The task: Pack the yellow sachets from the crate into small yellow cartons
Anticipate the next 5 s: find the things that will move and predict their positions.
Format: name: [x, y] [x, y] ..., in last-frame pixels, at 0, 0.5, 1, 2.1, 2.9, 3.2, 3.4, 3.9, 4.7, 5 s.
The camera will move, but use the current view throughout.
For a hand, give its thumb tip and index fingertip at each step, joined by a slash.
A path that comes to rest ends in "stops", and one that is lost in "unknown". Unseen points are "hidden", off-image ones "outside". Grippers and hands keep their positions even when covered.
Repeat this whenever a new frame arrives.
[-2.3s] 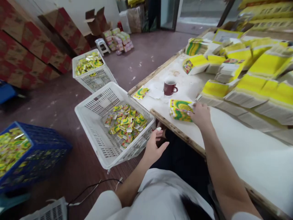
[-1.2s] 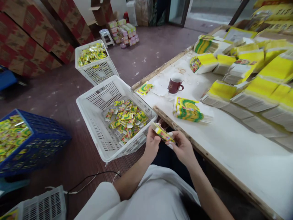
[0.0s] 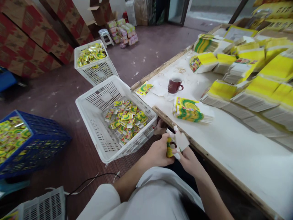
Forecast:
small yellow carton with green swirl: [173, 145] [168, 142] [167, 142] [137, 119] hidden hidden hidden hidden hidden hidden
small yellow carton with green swirl: hidden hidden [188, 106] [186, 105] [151, 129] [159, 128] [162, 130] [164, 133] [168, 137] [162, 135]
left hand: [173, 158]/[173, 136] [173, 151]/[169, 134] [170, 151]/[169, 136] [147, 125]/[137, 116] [144, 124]/[156, 126] [155, 129]/[157, 126] [154, 126]/[156, 124] [167, 142]/[164, 124] [166, 142]/[165, 125] [163, 140]/[163, 129]
right hand: [171, 146]/[170, 131] [174, 146]/[169, 134] [173, 148]/[166, 142] [194, 110]/[194, 107] [159, 145]/[162, 137] [163, 138]/[165, 133] [173, 133]/[172, 134] [173, 134]/[177, 120] [169, 139]/[165, 127] [168, 140]/[164, 126]

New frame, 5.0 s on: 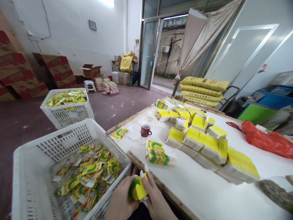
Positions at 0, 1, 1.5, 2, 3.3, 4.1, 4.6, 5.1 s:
small yellow carton with green swirl: [157, 148] [157, 148] [133, 176] [136, 180] [142, 195] [143, 190] [142, 194] [143, 195]
left hand: [139, 197]/[139, 180] [127, 179]/[119, 168] [126, 189]/[132, 172] unknown
right hand: [145, 195]/[140, 176] [164, 154]/[163, 152] [148, 181]/[148, 174] [140, 193]/[141, 182] [147, 195]/[148, 178] [150, 193]/[143, 181] [150, 206]/[144, 195] [147, 204]/[144, 185]

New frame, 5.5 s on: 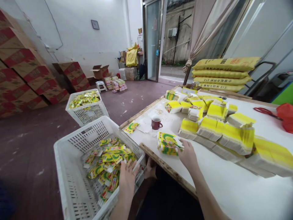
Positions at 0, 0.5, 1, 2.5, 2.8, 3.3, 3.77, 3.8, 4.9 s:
small yellow carton with green swirl: [170, 140] [169, 139] [168, 138] [168, 141] [169, 141] [158, 141] [158, 139] [158, 139] [170, 146]
left hand: [128, 161]/[128, 160] [145, 167]/[144, 165] [149, 171]/[148, 169] [165, 152]/[162, 145] [164, 149]/[161, 142] [151, 142]/[158, 141] unknown
right hand: [176, 149]/[176, 143] [178, 147]/[177, 142] [177, 146]/[178, 141] [175, 151]/[175, 146] [177, 151]/[178, 147] [165, 157]/[167, 154] [165, 156]/[167, 150] [163, 158]/[166, 151] [175, 152]/[178, 138]

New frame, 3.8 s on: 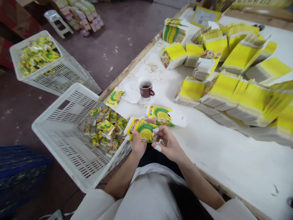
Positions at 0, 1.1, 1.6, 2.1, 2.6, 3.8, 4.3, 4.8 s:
small yellow carton with green swirl: [141, 130] [159, 133] [156, 135] [154, 137] [153, 134] [155, 130] hidden hidden
small yellow carton with green swirl: [161, 113] [161, 113] [161, 113] [161, 113] [161, 113] [161, 113] [160, 114] [142, 130]
right hand: [151, 145]/[155, 134] [167, 135]/[173, 117] [159, 139]/[154, 126] [162, 142]/[155, 136] [162, 141]/[154, 137] [158, 135]/[159, 119] [169, 120]/[170, 118] [156, 137]/[160, 135]

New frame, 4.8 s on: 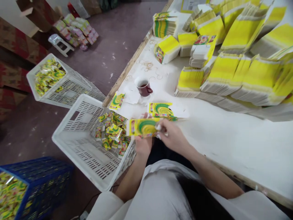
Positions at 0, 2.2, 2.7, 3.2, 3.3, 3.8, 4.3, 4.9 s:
small yellow carton with green swirl: [144, 128] [149, 136] [148, 134] [151, 138] [151, 137] [151, 136] [113, 124] hidden
small yellow carton with green swirl: [162, 109] [162, 109] [162, 109] [162, 109] [162, 109] [162, 109] [160, 108] [141, 132]
left hand: [135, 134]/[146, 118] [156, 141]/[150, 135] unknown
right hand: [159, 133]/[162, 130] [153, 138]/[145, 133] [151, 138]/[144, 132] [155, 142]/[153, 142] [155, 141]/[153, 141] [156, 144]/[152, 134] [171, 114]/[171, 111] [151, 147]/[155, 136]

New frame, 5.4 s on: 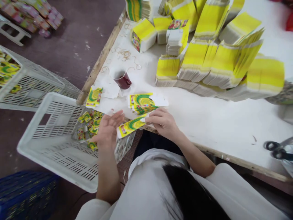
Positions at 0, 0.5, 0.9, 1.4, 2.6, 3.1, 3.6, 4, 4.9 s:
small yellow carton with green swirl: [133, 125] [145, 127] [146, 126] [145, 128] [140, 125] [96, 114] hidden hidden hidden
small yellow carton with green swirl: [142, 100] [142, 100] [142, 100] [142, 100] [142, 100] [143, 101] [140, 102] [118, 126] [140, 122]
left hand: [110, 129]/[118, 115] [151, 132]/[141, 116] [151, 131]/[140, 116] [148, 132]/[142, 118] [143, 133]/[137, 118] [116, 123]/[89, 121] [129, 128]/[122, 113] [99, 133]/[127, 115] [147, 131]/[136, 115]
right hand: [149, 121]/[143, 123] [149, 117]/[143, 109] [150, 118]/[137, 117] [143, 122]/[135, 115] [149, 129]/[143, 125] [154, 105]/[153, 101] [150, 110]/[151, 105] [131, 142]/[134, 130] [145, 121]/[145, 105]

